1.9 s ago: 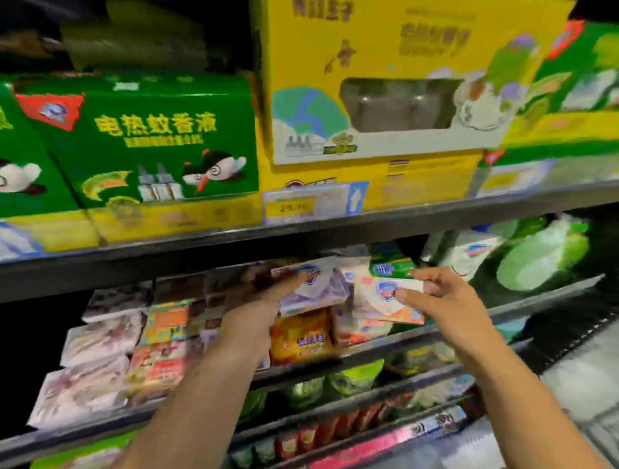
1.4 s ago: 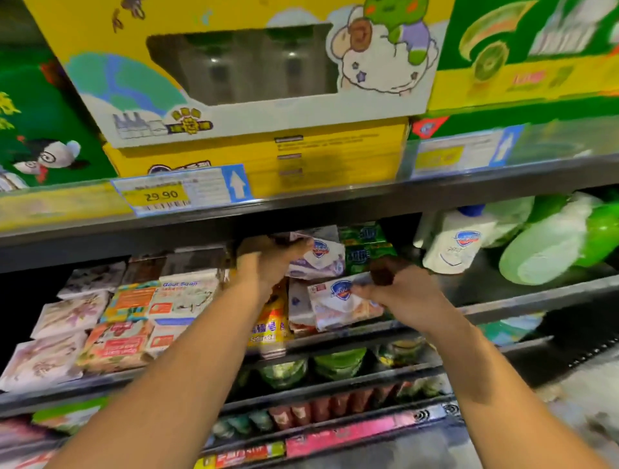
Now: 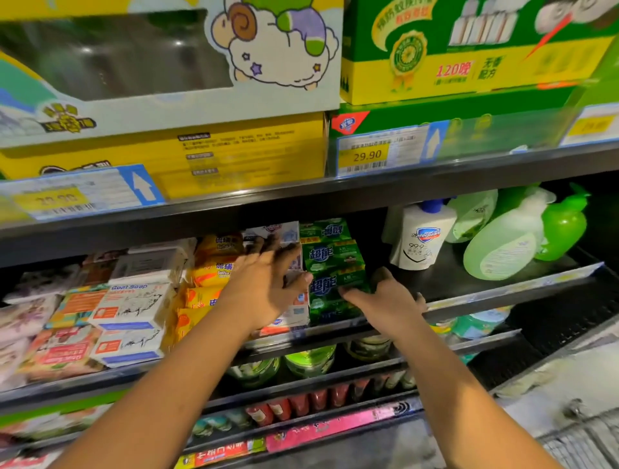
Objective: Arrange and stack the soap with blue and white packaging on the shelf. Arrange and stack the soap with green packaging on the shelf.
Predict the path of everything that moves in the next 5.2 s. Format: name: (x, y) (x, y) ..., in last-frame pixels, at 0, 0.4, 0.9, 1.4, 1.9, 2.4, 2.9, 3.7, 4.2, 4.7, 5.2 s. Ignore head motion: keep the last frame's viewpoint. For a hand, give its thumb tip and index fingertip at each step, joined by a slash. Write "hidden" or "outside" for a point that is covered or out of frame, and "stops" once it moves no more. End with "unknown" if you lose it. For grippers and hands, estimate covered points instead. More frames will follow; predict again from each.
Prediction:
green soap pack: (339, 295) (377, 286) (414, 339) (385, 362) (385, 344) (403, 334) (396, 353) (311, 308) outside outside outside
left hand: (310, 272)/(301, 241) (318, 287)/(308, 234) (395, 371)/(372, 296) (370, 383)/(358, 303) (373, 411)/(341, 278) (373, 382)/(366, 282) (375, 396)/(356, 311) (305, 356)/(322, 260) outside outside outside
right hand: (343, 283)/(367, 284) (384, 278)/(395, 255) (441, 352)/(426, 286) (406, 333)/(378, 312) (394, 318)/(392, 290) (397, 363)/(417, 292) (398, 366)/(431, 265) (348, 303)/(350, 258) outside/(13, 296) (74, 326)/(108, 294) (72, 308)/(97, 279)

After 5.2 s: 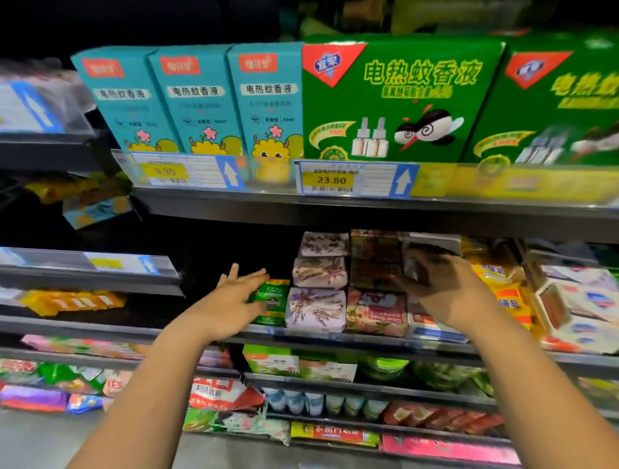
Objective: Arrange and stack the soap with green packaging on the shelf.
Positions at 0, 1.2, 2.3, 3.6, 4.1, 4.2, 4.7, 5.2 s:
green soap pack: hidden outside outside outside (587, 306) (494, 294) (286, 245) (276, 268)
left hand: (268, 298)/(273, 267) outside outside outside (592, 341)/(578, 255) (496, 327)/(468, 253) (286, 267)/(262, 233) (276, 271)/(284, 248)
right hand: (397, 277)/(404, 255) outside outside outside outside/(592, 263) (550, 259)/(496, 251) (345, 301)/(346, 259) (344, 298)/(346, 261)

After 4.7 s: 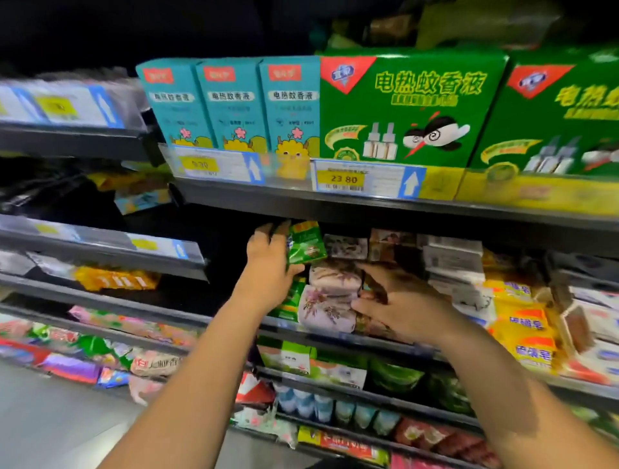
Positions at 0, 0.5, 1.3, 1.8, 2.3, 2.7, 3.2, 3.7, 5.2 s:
green soap pack: (302, 243) (292, 265) (287, 261) stops
left hand: (299, 264)/(281, 230) (291, 268)/(301, 247) (584, 335)/(580, 326) outside outside outside outside outside outside
right hand: (352, 300)/(357, 260) (351, 297)/(357, 262) outside outside outside outside outside outside outside

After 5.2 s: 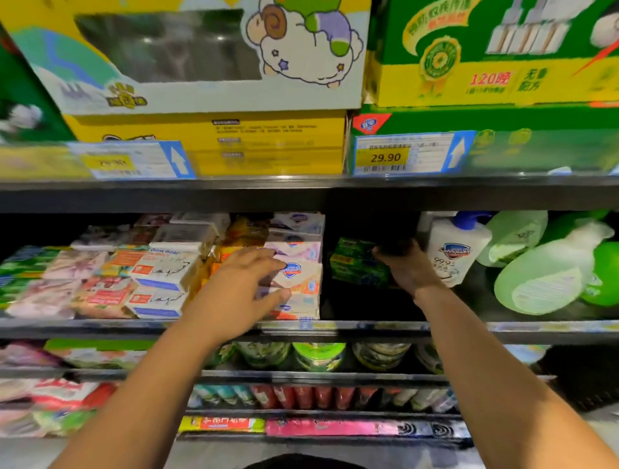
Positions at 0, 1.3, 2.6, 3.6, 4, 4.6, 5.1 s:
green soap pack: (10, 290) (17, 293) outside outside outside (162, 252) (295, 247)
green soap pack: (31, 261) (27, 260) (12, 260) (5, 233) (50, 254) (267, 262) (370, 277)
green soap pack: (363, 263) hidden hidden hidden hidden hidden (350, 240)
left hand: (291, 293)/(285, 267) (7, 287)/outside outside outside outside (142, 232)/(158, 231) (294, 229)/(274, 229)
right hand: (373, 248)/(390, 238) (35, 266)/(53, 235) (19, 273)/(37, 239) (9, 232)/(29, 212) (50, 268)/(69, 244) (257, 269)/(300, 261) (384, 274)/(383, 271)

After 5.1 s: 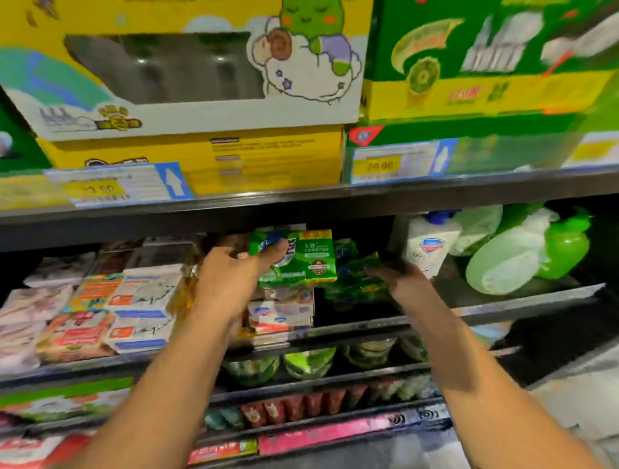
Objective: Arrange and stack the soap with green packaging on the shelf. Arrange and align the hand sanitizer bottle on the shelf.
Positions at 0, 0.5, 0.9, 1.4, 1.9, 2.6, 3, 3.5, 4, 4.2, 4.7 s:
green soap pack: (293, 257) (374, 267) (440, 295) (390, 288) (347, 303) (353, 298) stops
green soap pack: (360, 278) (347, 279) (337, 279) (340, 268) stops
white sanitizer bottle with blue pump: (428, 245) (428, 245) (428, 245) (428, 245) (428, 245) (424, 247) (421, 246) (439, 284) (432, 295) (426, 299) (453, 311)
left hand: (292, 240)/(269, 242) (369, 249)/(347, 248) (341, 279)/(345, 258) (338, 257)/(325, 243) (269, 250)/(264, 265) (314, 280)/(316, 270) (392, 291)/(371, 267) (475, 293)/(441, 260) (420, 280)/(419, 281) (452, 295)/(445, 297) (450, 355)/(450, 294)
right hand: (373, 274)/(371, 271) (406, 264)/(395, 250) (460, 280)/(448, 276) (401, 271)/(400, 257) (347, 259)/(350, 250) (414, 278)/(430, 264) (409, 268)/(422, 244) (476, 270)/(457, 269) (466, 302)/(468, 280) (448, 300)/(457, 276) (456, 349)/(468, 299)

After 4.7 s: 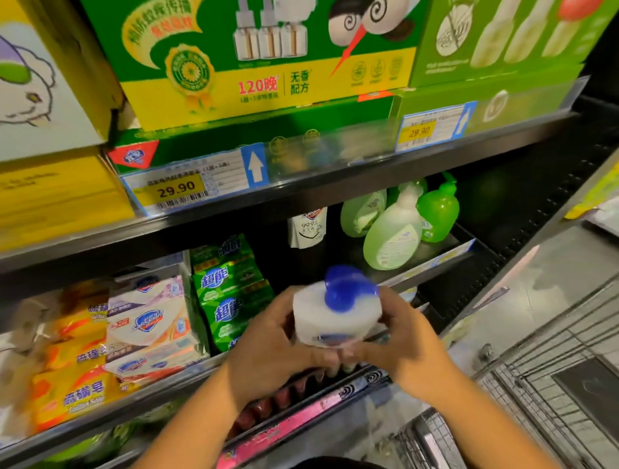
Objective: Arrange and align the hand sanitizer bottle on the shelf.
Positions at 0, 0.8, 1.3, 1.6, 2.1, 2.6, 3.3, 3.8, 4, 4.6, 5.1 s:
white sanitizer bottle with blue pump: (337, 311) (348, 327) (366, 306) (417, 317) (520, 460) outside outside outside hidden hidden hidden
white sanitizer bottle with blue pump: (308, 225) (308, 225) (308, 225) (308, 225) (308, 225) (308, 225) (308, 225) (308, 225) (308, 225) (308, 218) (311, 238)
left hand: (334, 362)/(327, 298) (315, 275)/(372, 298) (302, 255)/(355, 286) (397, 300)/(406, 309) (470, 414)/(451, 403) (446, 407)/(444, 392) (436, 405)/(434, 393) (346, 324)/(341, 315) (271, 301)/(271, 280) (270, 315)/(247, 288) (276, 314)/(251, 293)
right hand: (342, 351)/(346, 298) (377, 301)/(361, 296) (370, 316)/(362, 289) (402, 330)/(392, 312) outside/(523, 467) outside (505, 447)/(495, 437) (400, 310)/(397, 284) (335, 277)/(339, 244) (308, 237)/(320, 214) (301, 250)/(312, 234)

